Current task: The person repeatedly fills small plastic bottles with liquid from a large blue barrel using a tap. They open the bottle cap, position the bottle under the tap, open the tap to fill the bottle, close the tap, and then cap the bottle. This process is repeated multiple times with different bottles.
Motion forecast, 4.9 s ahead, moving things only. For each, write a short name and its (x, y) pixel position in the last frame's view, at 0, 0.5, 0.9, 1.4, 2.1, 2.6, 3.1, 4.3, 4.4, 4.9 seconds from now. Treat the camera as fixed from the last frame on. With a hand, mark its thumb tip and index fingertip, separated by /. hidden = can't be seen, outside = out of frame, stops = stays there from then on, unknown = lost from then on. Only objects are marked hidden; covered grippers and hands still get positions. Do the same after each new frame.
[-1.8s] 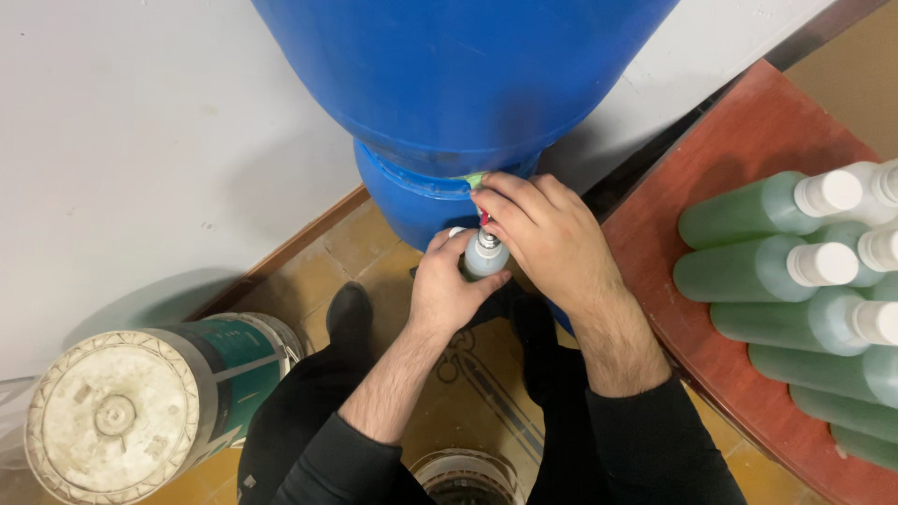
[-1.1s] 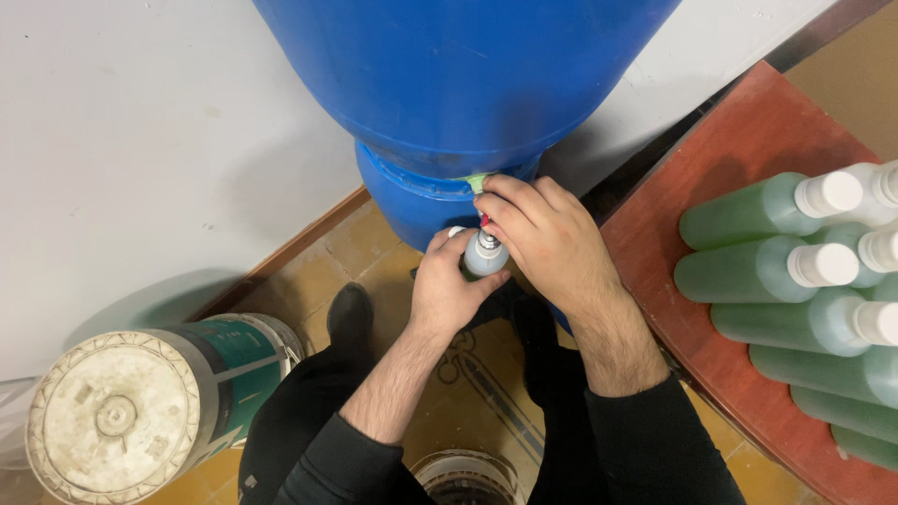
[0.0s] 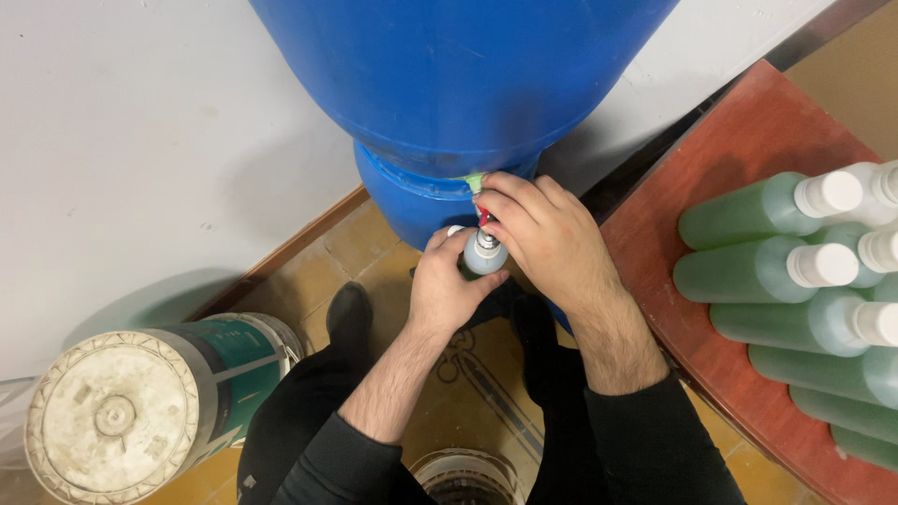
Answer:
translucent plastic bottle: (483, 260) (482, 259) (482, 259) (482, 259) (475, 259) (480, 277) (510, 344) (496, 306) (495, 303) (493, 296)
white screw cap: (455, 230) (455, 230) (455, 229) (454, 230) (453, 231) (458, 250) (496, 303) (516, 297) (516, 294) (512, 281)
left hand: (507, 277)/(481, 233) (507, 276)/(481, 231) (506, 277)/(482, 233) (506, 276)/(481, 233) (504, 275)/(480, 231) (502, 298)/(484, 255) (517, 367)/(519, 313) (520, 334)/(506, 278) (519, 330)/(504, 275) (520, 319)/(500, 267)
right hand: (481, 222)/(480, 195) (481, 224)/(482, 197) (480, 224)/(484, 194) (480, 224)/(484, 194) (466, 213)/(497, 203) (507, 267)/(525, 248) (503, 301)/(522, 271) (521, 315)/(535, 272) (520, 313)/(534, 268) (548, 286)/(553, 255)

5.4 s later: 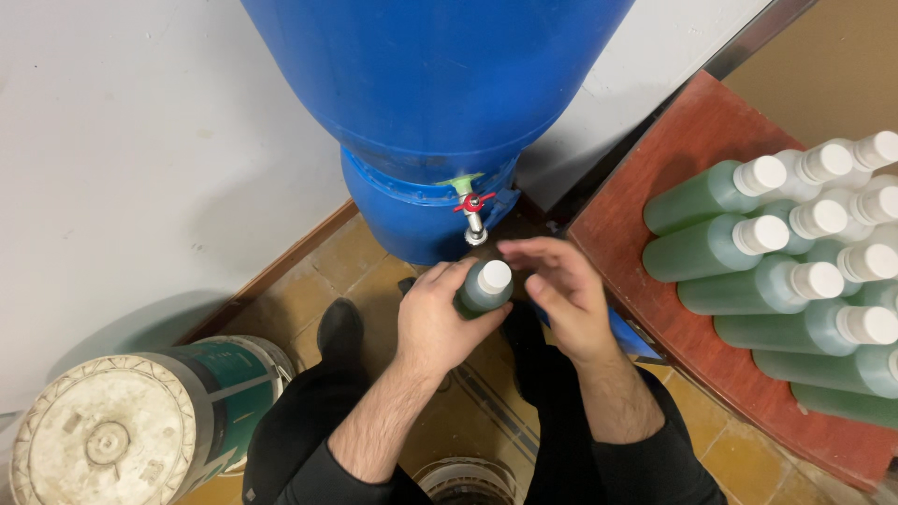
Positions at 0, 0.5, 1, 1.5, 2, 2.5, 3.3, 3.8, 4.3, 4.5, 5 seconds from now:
translucent plastic bottle: (478, 290) (480, 295) (481, 294) (526, 324) outside outside outside stops
white screw cap: (494, 276) (500, 280) (503, 278) (561, 314) outside outside outside stops
left hand: (505, 311)/(482, 263) (508, 316)/(486, 269) (500, 309)/(480, 273) (540, 337)/(529, 291) (526, 310)/(508, 316) (519, 299)/(503, 310) (509, 293)/(495, 303) (510, 292)/(494, 305) (508, 292)/(494, 304) (509, 292)/(494, 306) (521, 299)/(510, 304)
right hand: (532, 275)/(528, 241) (490, 300)/(504, 264) (492, 291)/(523, 267) (537, 321)/(569, 294) outside outside outside outside outside outside outside

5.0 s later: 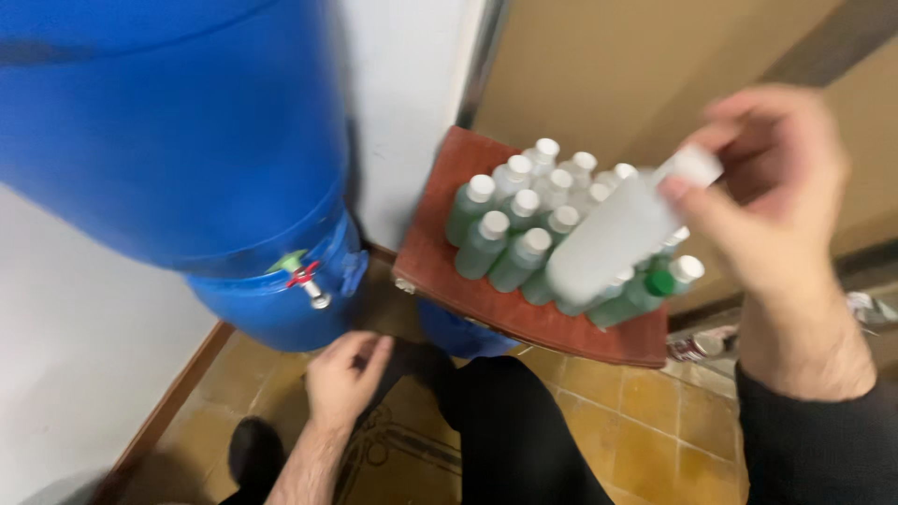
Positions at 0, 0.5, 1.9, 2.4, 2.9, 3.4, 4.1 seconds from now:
translucent plastic bottle: (615, 240) (372, 352) (367, 360) (335, 395) (351, 351) (334, 337) (327, 334)
white screw cap: (693, 168) (382, 325) (376, 338) (374, 342) (328, 333) (303, 331) (299, 325)
left hand: (380, 335)/(374, 343) (417, 377)/(395, 329) (395, 383)/(380, 338) (358, 412)/(377, 361) (387, 365)/(355, 334) (362, 352)/(325, 333) (353, 341)/(318, 325)
right hand: (670, 161)/(739, 101) (366, 350)/(356, 315) (374, 348)/(355, 315) (382, 361)/(370, 323) (358, 309)/(354, 286) (303, 285)/(330, 268) (286, 307)/(332, 277)

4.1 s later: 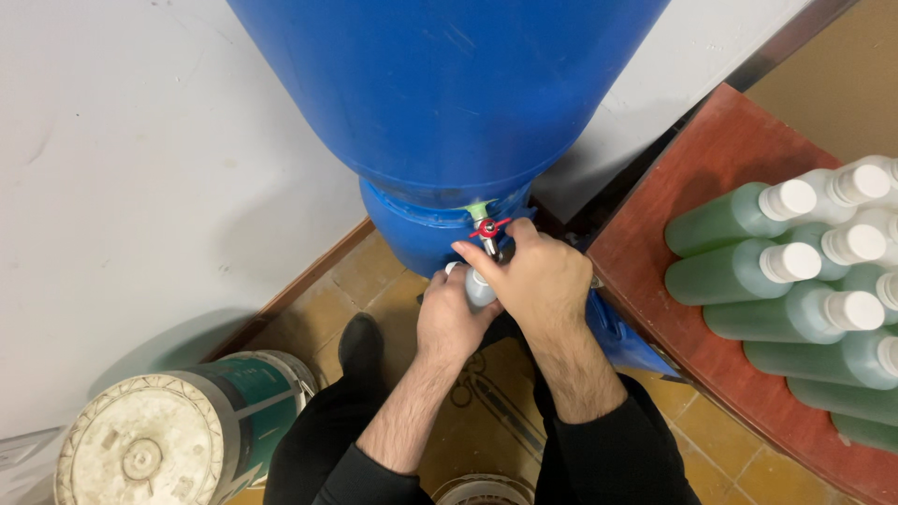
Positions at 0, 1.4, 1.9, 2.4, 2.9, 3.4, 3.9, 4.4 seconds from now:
left hand: (501, 306)/(469, 272) (506, 290)/(479, 254) (514, 294)/(477, 253) (516, 295)/(486, 259) stops
right hand: (457, 254)/(513, 237) (466, 235)/(512, 245) (469, 252)/(509, 230) (523, 294)/(516, 277) (548, 258)/(525, 241) (533, 262)/(514, 248) (547, 265)/(518, 246) (546, 266)/(519, 246)

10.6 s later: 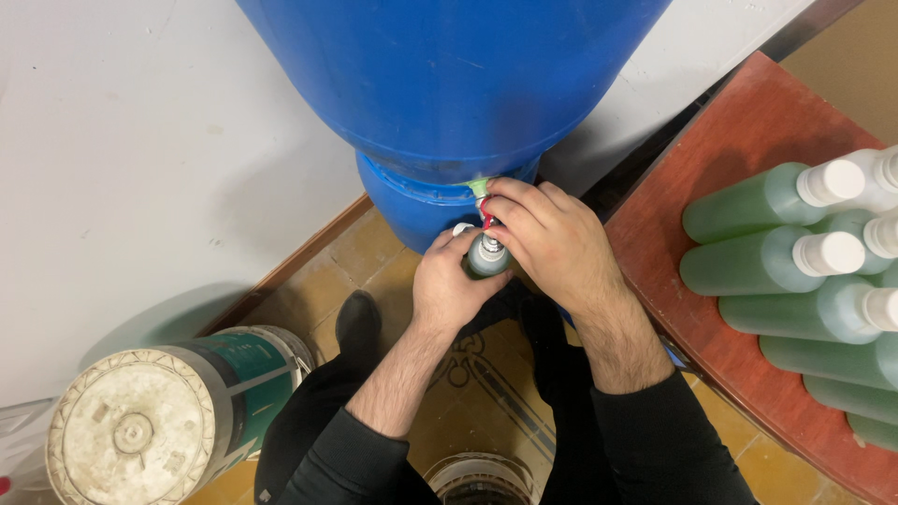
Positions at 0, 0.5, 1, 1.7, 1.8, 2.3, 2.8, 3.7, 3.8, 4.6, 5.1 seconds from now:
translucent plastic bottle: (487, 258) (482, 260) (482, 271) (517, 363) (522, 367) (505, 327) (489, 312) (487, 299) (490, 300) stops
white screw cap: (462, 229) (462, 229) (459, 243) (501, 320) (511, 317) (525, 296) (504, 302) (498, 282) (502, 285) (504, 293) (508, 293)
left hand: (512, 275)/(488, 234) (512, 277)/(487, 231) (504, 294)/(484, 250) (531, 378)/(520, 322) (537, 375)/(527, 322) (527, 347)/(514, 298) (522, 332)/(495, 279) (516, 318)/(490, 267) (519, 321)/(492, 269) (517, 322)/(492, 273) (512, 317)/(497, 278)
right hand: (483, 228)/(486, 201) (474, 220)/(492, 197) (502, 249)/(505, 228) (495, 332)/(505, 307) (500, 328)/(511, 304) (529, 305)/(532, 263) (509, 314)/(502, 278) (536, 289)/(533, 262) (532, 294)/(530, 253) (507, 310)/(510, 262) (495, 309)/(521, 289)

